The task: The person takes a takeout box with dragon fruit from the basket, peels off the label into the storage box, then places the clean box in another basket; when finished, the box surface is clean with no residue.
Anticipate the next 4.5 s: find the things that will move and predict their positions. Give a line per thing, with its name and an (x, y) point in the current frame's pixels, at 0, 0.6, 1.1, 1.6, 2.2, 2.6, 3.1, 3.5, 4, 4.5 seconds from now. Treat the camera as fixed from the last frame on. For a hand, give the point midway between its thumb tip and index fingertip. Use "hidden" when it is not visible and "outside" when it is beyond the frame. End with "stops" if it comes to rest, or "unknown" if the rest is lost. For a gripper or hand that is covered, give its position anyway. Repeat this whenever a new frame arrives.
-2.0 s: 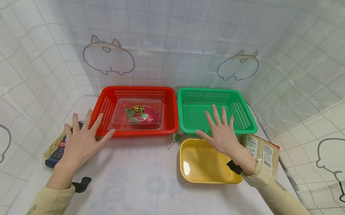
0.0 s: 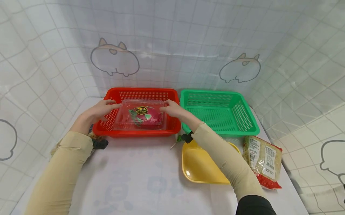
clear plastic takeout box with dragon fruit: (141, 115) (141, 115) (140, 114) (141, 115) (141, 114) (140, 113) (139, 112) (139, 111) (139, 108) (139, 107)
black and yellow sticker label: (141, 110) (141, 110) (142, 110) (142, 110) (142, 109) (141, 107) (140, 106) (140, 105) (140, 103) (140, 101)
left hand: (112, 103) (114, 107) (113, 110) (114, 111) (113, 110) (113, 108) (112, 107) (112, 105) (110, 101) (109, 98)
right hand: (157, 106) (155, 106) (156, 105) (154, 106) (155, 104) (154, 102) (154, 102) (155, 100) (157, 96) (158, 93)

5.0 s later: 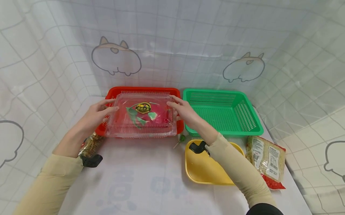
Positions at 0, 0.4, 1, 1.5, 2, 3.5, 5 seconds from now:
clear plastic takeout box with dragon fruit: (142, 114) (142, 121) (140, 135) (140, 146) (139, 161) stops
black and yellow sticker label: (143, 108) (143, 115) (141, 129) (140, 142) (139, 158) stops
left hand: (111, 102) (110, 109) (107, 124) (105, 135) (106, 150) (110, 151) (111, 152)
right hand: (164, 98) (165, 105) (164, 117) (164, 126) (160, 143) (155, 146) (136, 153)

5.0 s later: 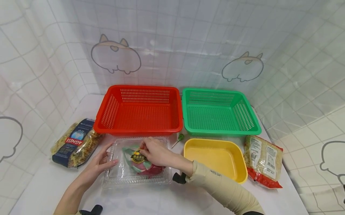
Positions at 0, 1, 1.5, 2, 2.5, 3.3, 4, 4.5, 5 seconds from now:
black and yellow sticker label: (137, 157) (138, 157) (139, 155) (143, 156) (168, 153) (187, 146) (193, 156) stops
right hand: (135, 152) (136, 152) (136, 151) (142, 151) (164, 149) (186, 147) (191, 157) (189, 157) (188, 159)

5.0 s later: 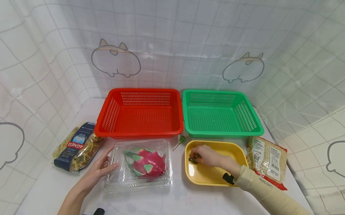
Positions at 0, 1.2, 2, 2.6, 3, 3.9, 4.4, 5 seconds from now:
clear plastic takeout box with dragon fruit: (139, 164) (138, 164) (139, 164) (139, 164) (138, 165) (138, 167) (140, 165) (153, 155)
left hand: (111, 155) (110, 155) (111, 155) (110, 155) (109, 156) (104, 163) (105, 159) (116, 149)
right hand: (190, 161) (193, 160) (195, 159) (163, 153) (159, 152) (159, 153) (163, 150) (177, 142)

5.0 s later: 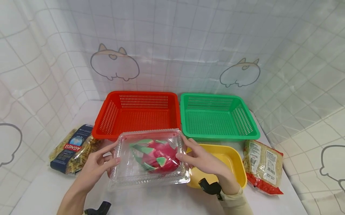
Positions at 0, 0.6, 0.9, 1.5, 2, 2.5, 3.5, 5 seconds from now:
clear plastic takeout box with dragon fruit: (150, 157) (161, 148) (165, 142) (176, 135) (184, 131) (193, 128) (206, 120) (215, 114)
left hand: (113, 151) (127, 139) (132, 133) (145, 125) (154, 120) (163, 117) (177, 110) (186, 105)
right hand: (173, 145) (186, 138) (190, 134) (199, 130) (207, 125) (214, 124) (227, 113) (232, 106)

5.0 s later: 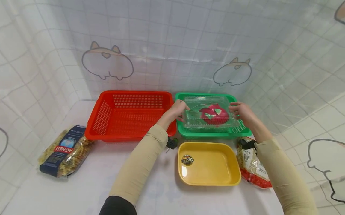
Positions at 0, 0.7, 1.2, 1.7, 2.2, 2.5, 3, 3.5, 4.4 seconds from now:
left hand: (181, 104) (184, 108) (185, 111) (184, 107) (184, 107) (184, 106) (183, 106) (184, 106) (188, 109)
right hand: (226, 105) (224, 113) (222, 115) (222, 115) (221, 114) (222, 113) (221, 116) (221, 112) (223, 110)

